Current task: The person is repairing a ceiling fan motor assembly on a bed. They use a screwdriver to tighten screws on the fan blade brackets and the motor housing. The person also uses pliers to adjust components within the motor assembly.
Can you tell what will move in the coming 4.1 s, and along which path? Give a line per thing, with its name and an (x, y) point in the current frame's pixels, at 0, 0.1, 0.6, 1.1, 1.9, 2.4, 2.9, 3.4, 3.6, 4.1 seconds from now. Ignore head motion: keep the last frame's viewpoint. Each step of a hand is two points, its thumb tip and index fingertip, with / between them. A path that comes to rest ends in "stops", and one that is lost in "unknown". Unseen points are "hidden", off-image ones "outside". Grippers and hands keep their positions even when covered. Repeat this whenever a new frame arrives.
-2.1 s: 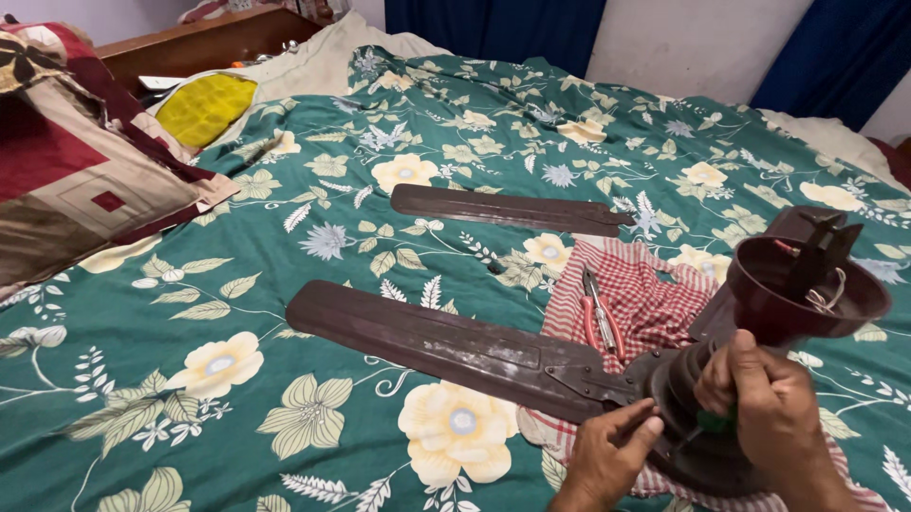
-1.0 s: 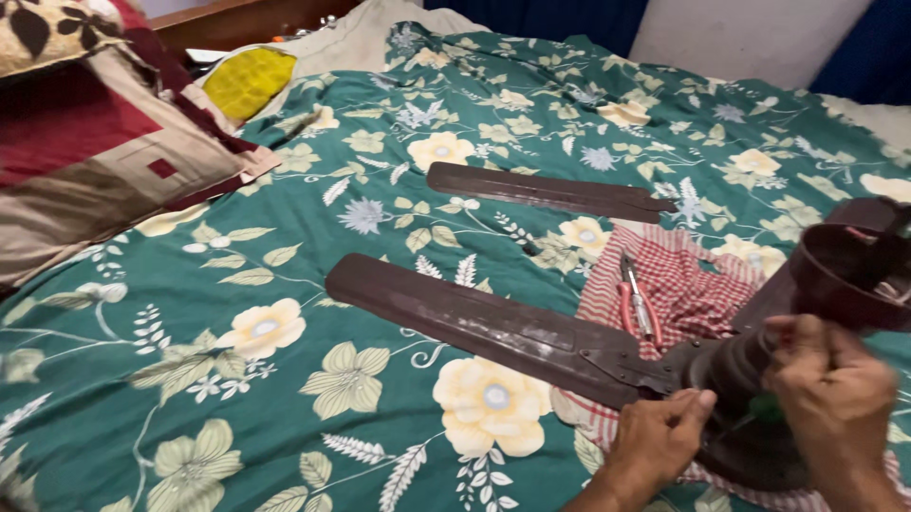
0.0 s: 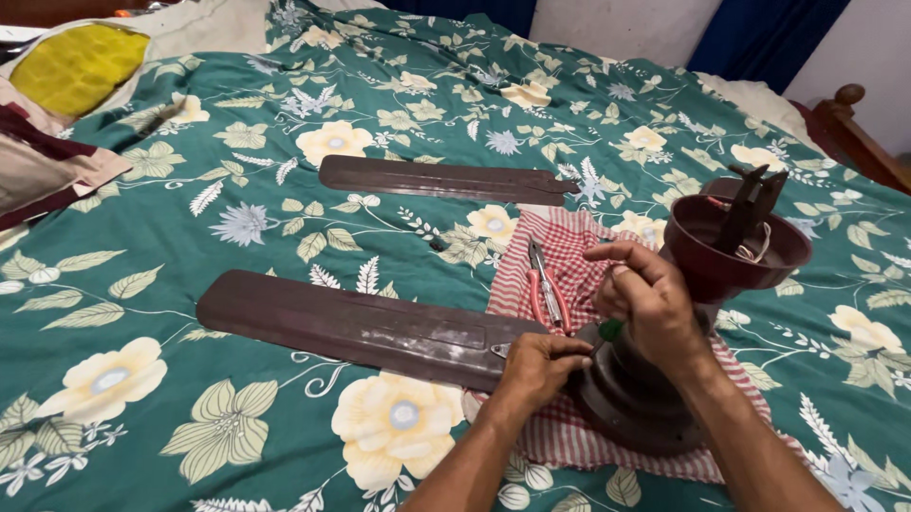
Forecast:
green-handled screwdriver: (611, 329) (611, 329) (604, 324) (600, 323) (595, 330) (593, 326) (591, 322) (589, 318) (588, 323) (594, 318)
right hand: (615, 271)/(589, 263) (620, 276)/(588, 262) (616, 268)/(598, 277) (606, 268)/(588, 281) (609, 270)/(589, 280) (605, 266)/(586, 268) (594, 267)/(570, 266) (585, 259)/(557, 252) (589, 273)/(563, 277) (597, 270)/(565, 267)

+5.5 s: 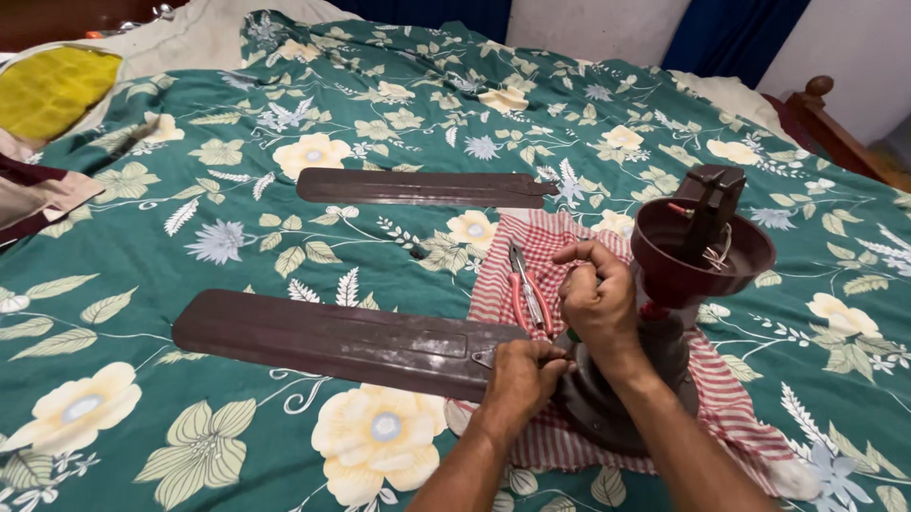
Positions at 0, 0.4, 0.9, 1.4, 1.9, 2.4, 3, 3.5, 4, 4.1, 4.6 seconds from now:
green-handled screwdriver: (574, 336) (574, 335) (564, 335) (566, 335) (567, 334) (564, 335) (608, 304) (594, 315) (580, 326) (578, 329) (572, 338)
brown ceiling fan motor assembly with attached blades: (629, 381) (629, 379) (627, 376) (633, 378) (628, 372) (624, 368) (620, 360) stops
left hand: (570, 361)/(565, 354) (568, 363)/(566, 356) (564, 359)/(565, 352) (566, 362)/(565, 357) (566, 357)/(565, 351) (562, 355)/(561, 352) (561, 358)/(562, 347) (562, 364)/(560, 356) (567, 363)/(567, 351) (564, 364)/(564, 354) (578, 368)/(554, 327)
right hand: (578, 271)/(552, 267) (561, 256)/(539, 279) (557, 256)/(538, 281) (561, 254)/(541, 279) (565, 260)/(545, 283) (562, 260)/(543, 282) (579, 278)/(569, 302) (568, 334)/(562, 319) (585, 337)/(582, 331) (584, 343)/(574, 335) (592, 333)/(585, 330)

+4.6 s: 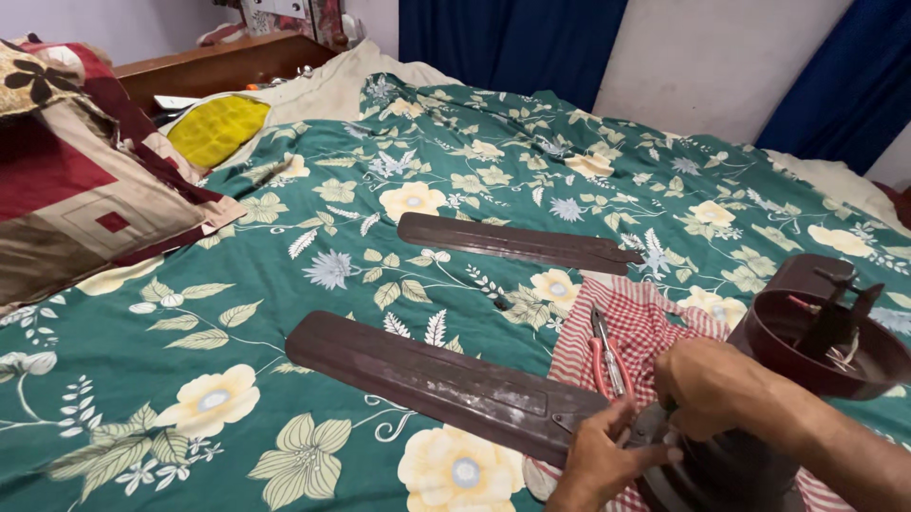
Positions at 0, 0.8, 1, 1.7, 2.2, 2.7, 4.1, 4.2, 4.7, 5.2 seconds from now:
green-handled screwdriver: (669, 420) (668, 420) (668, 417) (676, 419) (681, 420) (670, 420) (678, 397) (676, 403) stops
brown ceiling fan motor assembly with attached blades: (719, 455) (730, 454) (731, 447) (723, 454) (719, 453) (715, 459) (734, 467) stops
left hand: (674, 453)/(644, 402) (707, 490)/(623, 387) (698, 484)/(620, 395) (637, 395)/(640, 389) (628, 457)/(631, 391) (629, 483)/(623, 407) (660, 447)/(659, 445) stops
right hand: (694, 418)/(685, 413) (696, 406)/(682, 401) (692, 407)/(697, 404) (689, 411)/(675, 404) (695, 425)/(685, 418) (694, 429)/(676, 413) (682, 408)/(661, 398) (682, 407)/(671, 397) stops

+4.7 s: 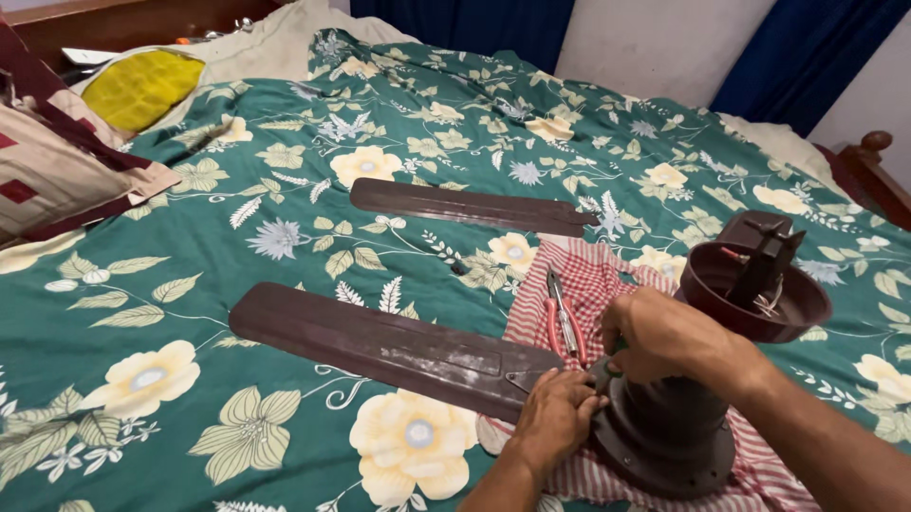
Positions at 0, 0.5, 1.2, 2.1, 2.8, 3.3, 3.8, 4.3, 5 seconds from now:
green-handled screwdriver: (616, 356) (622, 357) (617, 358) (609, 335) (612, 339) (618, 346) (609, 344) (604, 359) (603, 358)
left hand: (599, 400)/(602, 402) (601, 399)/(600, 398) (596, 399)/(601, 398) (590, 376)/(591, 363) stops
right hand: (619, 366)/(614, 350) (631, 367)/(609, 348) (615, 367)/(608, 343) (624, 335)/(608, 317) (623, 339)/(611, 318) (641, 335)/(631, 335) (636, 343)/(629, 334) (633, 340)/(621, 326) (633, 347)/(628, 339)

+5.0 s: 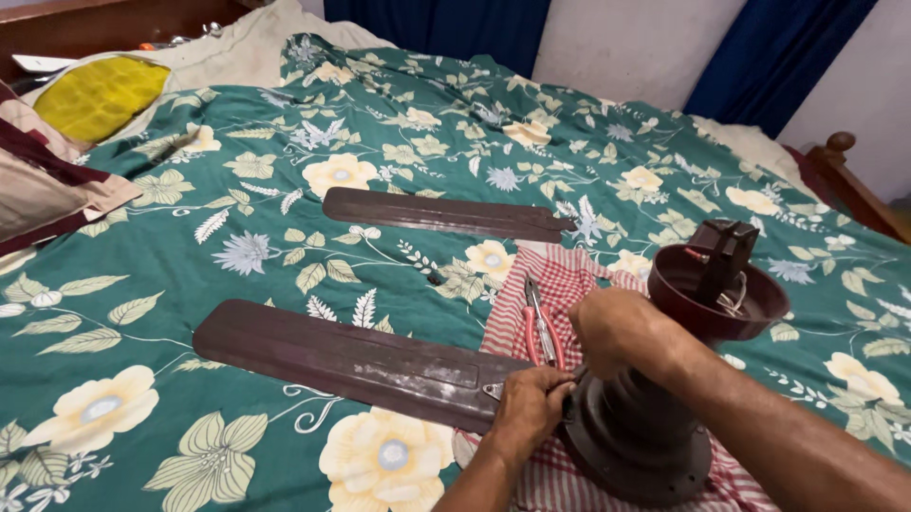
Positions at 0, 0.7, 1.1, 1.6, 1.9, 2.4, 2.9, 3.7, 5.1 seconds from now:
green-handled screwdriver: (582, 370) (575, 366) (590, 372) (645, 398) (684, 417) (744, 445) (756, 430) (728, 375) hidden
brown ceiling fan motor assembly with attached blades: (638, 417) (638, 418) (641, 422) (639, 425) (636, 416) (647, 416) (650, 408) (657, 398) (658, 438)
left hand: (570, 384)/(573, 376) (568, 384)/(570, 374) (573, 388)/(574, 378) (569, 388)/(570, 379) (567, 396)/(567, 381) (576, 410)/(567, 408) (618, 430)/(570, 374) (612, 425)/(606, 389) (606, 495)/(615, 402)
right hand: (612, 358)/(607, 351) (607, 347)/(599, 346) (611, 361)/(601, 361) (597, 359)/(584, 348) (594, 394)/(599, 388) (706, 436)/(712, 439) (713, 383)/(712, 389) (530, 372)/(521, 385) (755, 418)/(752, 435)

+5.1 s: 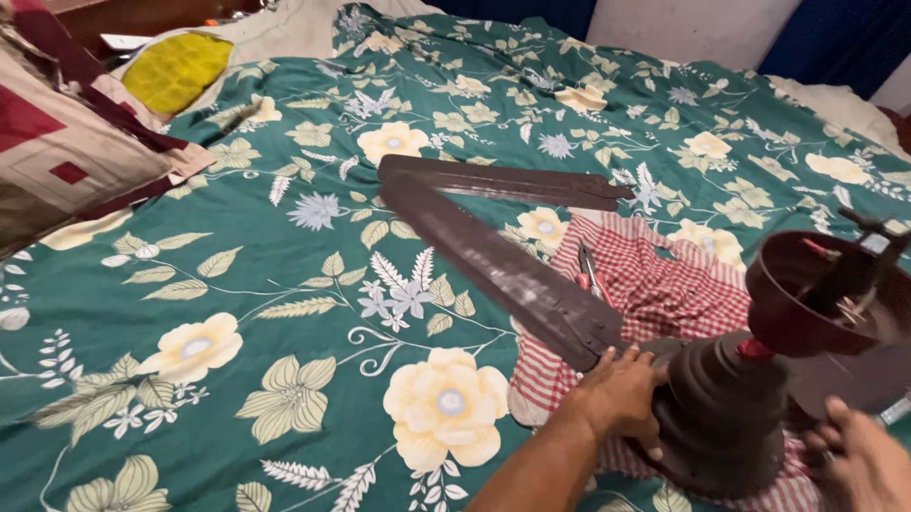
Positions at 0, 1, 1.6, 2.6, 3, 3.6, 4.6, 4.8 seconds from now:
green-handled screwdriver: hidden hidden (656, 340) (648, 337) (634, 328) (539, 251) (541, 222) (541, 210)
brown ceiling fan motor assembly with attached blades: (715, 405) (711, 379) (727, 381) (727, 381) (727, 381) hidden hidden hidden
left hand: (656, 457)/(669, 368) (610, 292)/(628, 309) (616, 338)/(633, 354) (624, 382)/(626, 371) (615, 355)/(618, 344) (527, 212)/(511, 209) (502, 163)/(488, 187) (509, 169)/(492, 182)
right hand: (827, 393)/(822, 410) (649, 425)/(653, 396) (640, 349)/(662, 326) (643, 354)/(652, 319) (630, 344)/(641, 312) (542, 226)/(546, 212) (547, 190)/(538, 201) (536, 180)/(532, 184)

